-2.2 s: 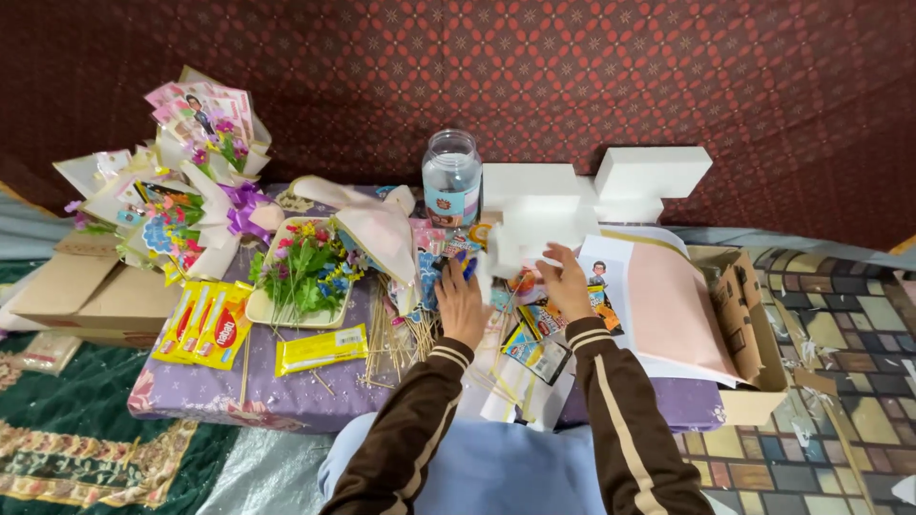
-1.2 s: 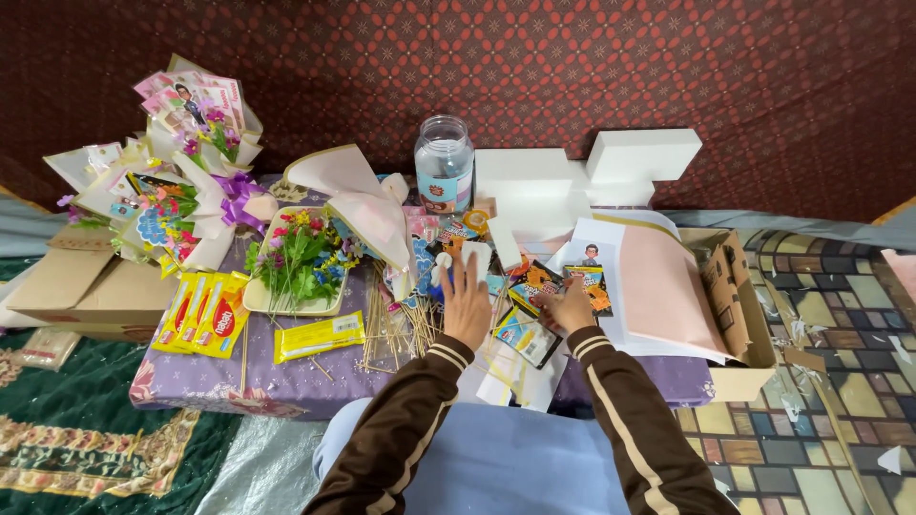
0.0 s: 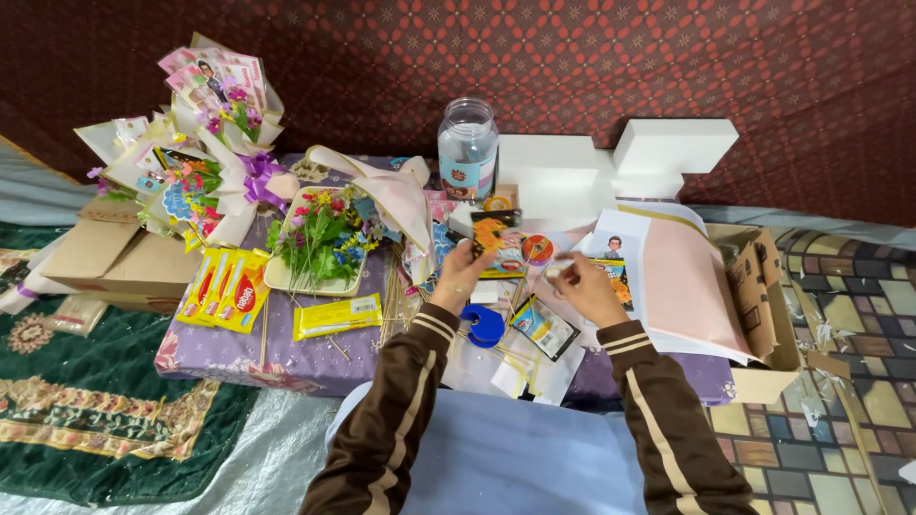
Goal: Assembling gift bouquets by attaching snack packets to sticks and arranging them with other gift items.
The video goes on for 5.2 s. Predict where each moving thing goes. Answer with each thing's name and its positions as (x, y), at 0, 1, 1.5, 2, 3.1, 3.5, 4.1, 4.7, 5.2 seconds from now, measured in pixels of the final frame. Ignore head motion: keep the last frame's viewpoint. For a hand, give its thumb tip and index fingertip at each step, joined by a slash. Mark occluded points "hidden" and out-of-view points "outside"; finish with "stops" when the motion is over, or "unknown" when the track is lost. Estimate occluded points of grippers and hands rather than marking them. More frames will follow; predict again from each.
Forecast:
black and yellow snack packet: (497, 240) (454, 235) (468, 255) (470, 256) (474, 230) (462, 229) (459, 241) (460, 238) (496, 261)
black snack packets on sticks: hidden (508, 249) (510, 245) (538, 210) (622, 280) stops
left hand: (501, 253)/(493, 240) (451, 243)/(443, 234) (463, 254)/(449, 255) (465, 257)/(444, 262) (468, 250)/(457, 234) (462, 247)/(439, 235) (454, 245)/(453, 232) (447, 244)/(463, 241) (484, 257)/(512, 251)
right hand: (548, 283)/(550, 262) (535, 285)/(538, 284) (496, 255)/(496, 267) (542, 229)/(543, 228) (590, 340)/(560, 311) (536, 305)/(544, 308) (540, 297)/(532, 288) (530, 316)/(520, 309) (536, 265)/(523, 276)

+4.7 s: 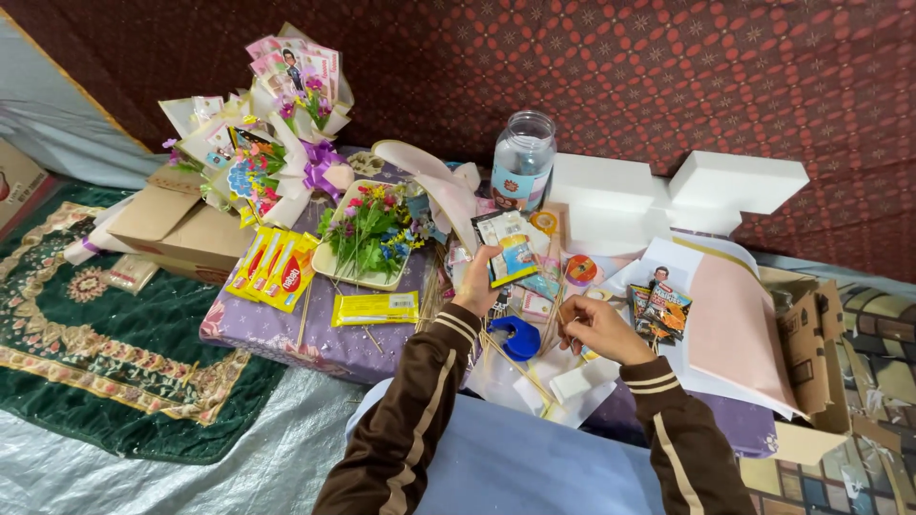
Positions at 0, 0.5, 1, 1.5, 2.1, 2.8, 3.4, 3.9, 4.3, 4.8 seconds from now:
black and yellow snack packet: (507, 246) (544, 273) (560, 258) (530, 256) (511, 235) (515, 244) (509, 245) (510, 243) (539, 267) (562, 286)
thin wooden skewer: (552, 315) (566, 305) (619, 295) (568, 305) (549, 321) (550, 301) (552, 316) (552, 317) (623, 257) (620, 260)
left hand: (491, 251)/(507, 250) (531, 267)/(560, 266) (530, 260)/(533, 251) (523, 274)/(511, 251) (493, 247)/(487, 230) (513, 243)/(512, 226) (495, 247)/(495, 245) (507, 248)/(499, 240) (543, 270)/(537, 257) (568, 290)/(566, 277)
right hand: (567, 333)/(558, 324) (581, 283)/(565, 292) (581, 281)/(583, 281) (548, 299)/(553, 286) (561, 310)/(548, 305) (562, 315)/(550, 306) (545, 325)/(537, 312) (555, 326)/(538, 310) (599, 286)/(603, 276) (602, 264)/(607, 264)

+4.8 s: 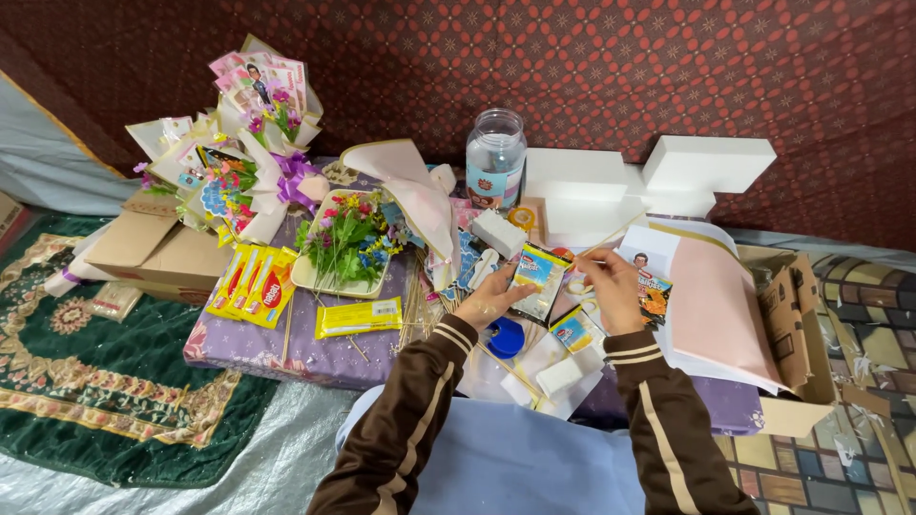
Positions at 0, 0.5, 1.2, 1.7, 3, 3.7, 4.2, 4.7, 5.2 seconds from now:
black and yellow snack packet: (537, 282) (542, 299) (543, 297) (537, 285) (480, 240) (483, 236) (488, 243) (512, 251) (553, 260)
thin wooden skewer: (594, 250) (590, 263) (589, 259) (588, 254) (522, 297) (528, 302) (534, 313) (524, 311) hidden
left hand: (542, 285)/(540, 272) (546, 304)/(547, 291) (548, 302)/(547, 293) (546, 290)/(544, 276) (493, 246)/(469, 235) (488, 248)/(469, 236) (496, 257)/(475, 245) (517, 268)/(497, 256) (567, 267)/(547, 257)
right hand: (576, 256)/(581, 256) (561, 284)/(564, 282) (560, 284)/(562, 280) (560, 277)/(564, 275) (515, 302)/(522, 289) (534, 313)/(516, 294) (539, 296)/(528, 304) (532, 314)/(526, 310) (628, 336)/(634, 343)

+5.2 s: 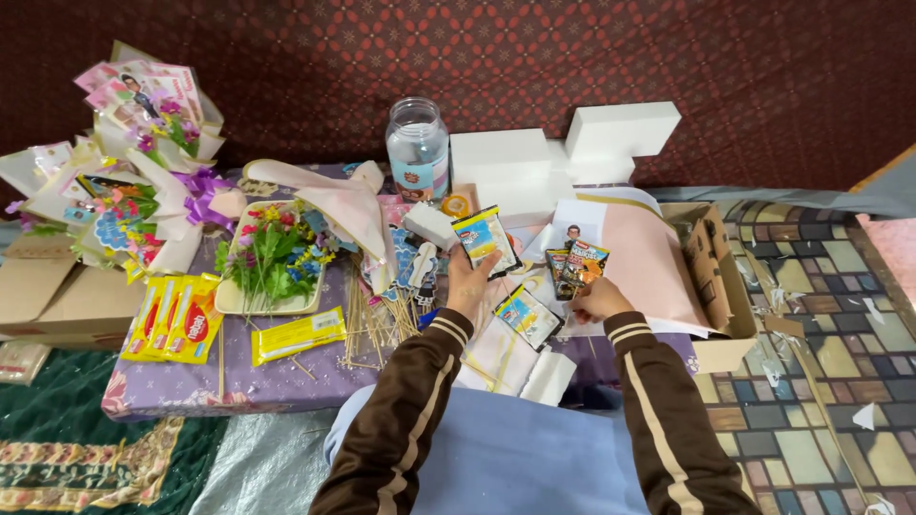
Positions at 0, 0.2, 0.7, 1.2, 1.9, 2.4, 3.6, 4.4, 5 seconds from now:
black and yellow snack packet: (485, 243) (492, 242) (489, 237) (489, 239) (491, 239) (482, 238) (474, 236) (473, 230) (465, 237)
black snack packets on sticks: (582, 266) (577, 264) (527, 244) (526, 248) (530, 245) (508, 239) (508, 236) (572, 263) (572, 263)
left hand: (499, 248)/(479, 241) (510, 251)/(492, 239) (512, 249)/(495, 240) (512, 247)/(495, 235) (508, 248)/(493, 235) (506, 251)/(494, 236) (513, 250)/(493, 231) (496, 239)/(479, 226) (490, 247)/(464, 231)
right hand: (568, 306)/(575, 312) (569, 305)/(573, 312) (526, 304)/(528, 307) (519, 304)/(520, 308) (522, 302)/(521, 305) (512, 296)/(518, 299) (519, 271)/(534, 263) (498, 287)/(497, 277) (484, 273)/(484, 277)

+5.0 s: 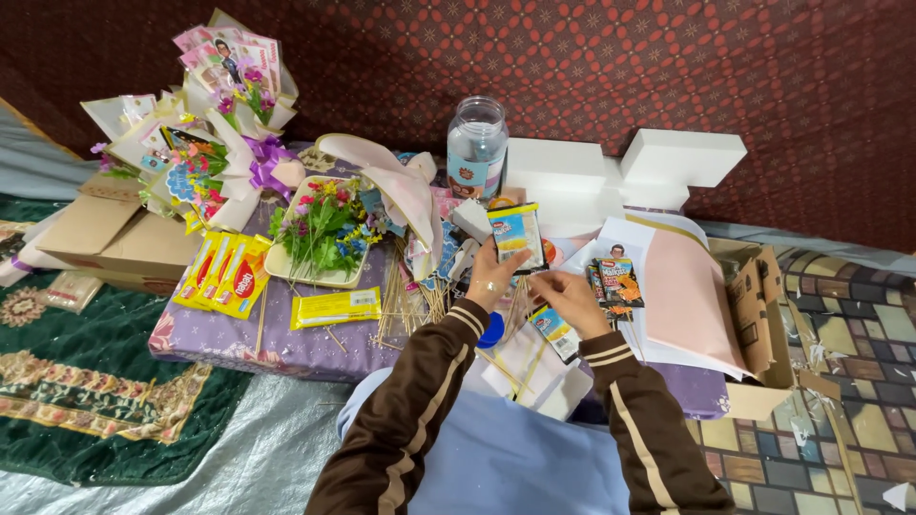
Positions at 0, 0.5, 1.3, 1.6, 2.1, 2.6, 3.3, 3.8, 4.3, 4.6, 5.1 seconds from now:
blue tape dispenser: (490, 329) (490, 329) (537, 252) (540, 254) (532, 284) (527, 280) (518, 270) (520, 268) (526, 272) stops
black and yellow snack packet: (517, 239) (495, 234) (497, 255) (505, 265) (499, 277) (508, 283) (510, 282) (499, 268) (497, 265) (497, 264) (501, 252)
thin wooden skewer: (517, 293) (510, 296) (482, 325) (494, 324) (465, 320) hidden hidden hidden hidden hidden hidden
left hand: (542, 251)/(515, 233) (516, 250)/(501, 237) (504, 287)/(497, 259) (509, 298)/(506, 273) (500, 299)/(494, 289) (506, 307)/(505, 290) (501, 302)/(502, 286) (489, 294)/(488, 277) (494, 292)/(496, 279) (495, 289)/(496, 275) (509, 278)/(499, 262)
right hand: (529, 277)/(527, 281) (503, 264)/(514, 257) (506, 272)/(535, 234) (520, 259)/(538, 246) (545, 259)/(526, 265) (531, 274)/(542, 291) (542, 281)/(550, 293) (555, 294)/(555, 292) (553, 278)/(547, 266) (555, 277)/(549, 262) (543, 272)/(539, 261)

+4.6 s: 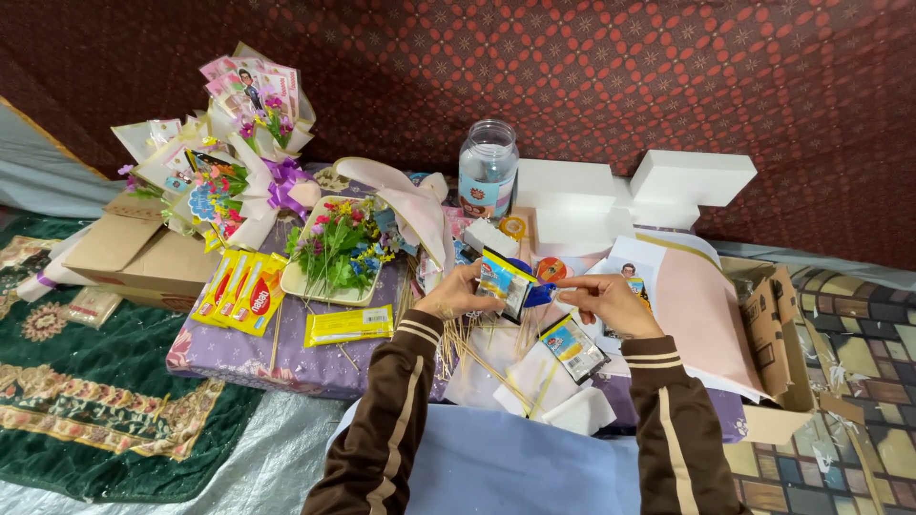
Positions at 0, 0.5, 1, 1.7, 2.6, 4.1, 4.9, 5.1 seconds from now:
black and yellow snack packet: (505, 285) (509, 274) (524, 285) (523, 283) (523, 268) (509, 271) (525, 274) (526, 276)
left hand: (503, 310)/(504, 296) (517, 299)/(508, 283) (528, 309)/(520, 293) (526, 307)/(517, 289) (535, 303)/(523, 284) (512, 310)/(508, 290) (525, 309)/(514, 290) (517, 306)/(508, 291)
right hand: (562, 298)/(557, 284) (551, 293)/(547, 282) (552, 283)/(552, 248) (519, 277)/(546, 252) (565, 245)/(569, 239) (561, 293)/(573, 304) (543, 296)/(545, 290) (526, 296)/(525, 289)

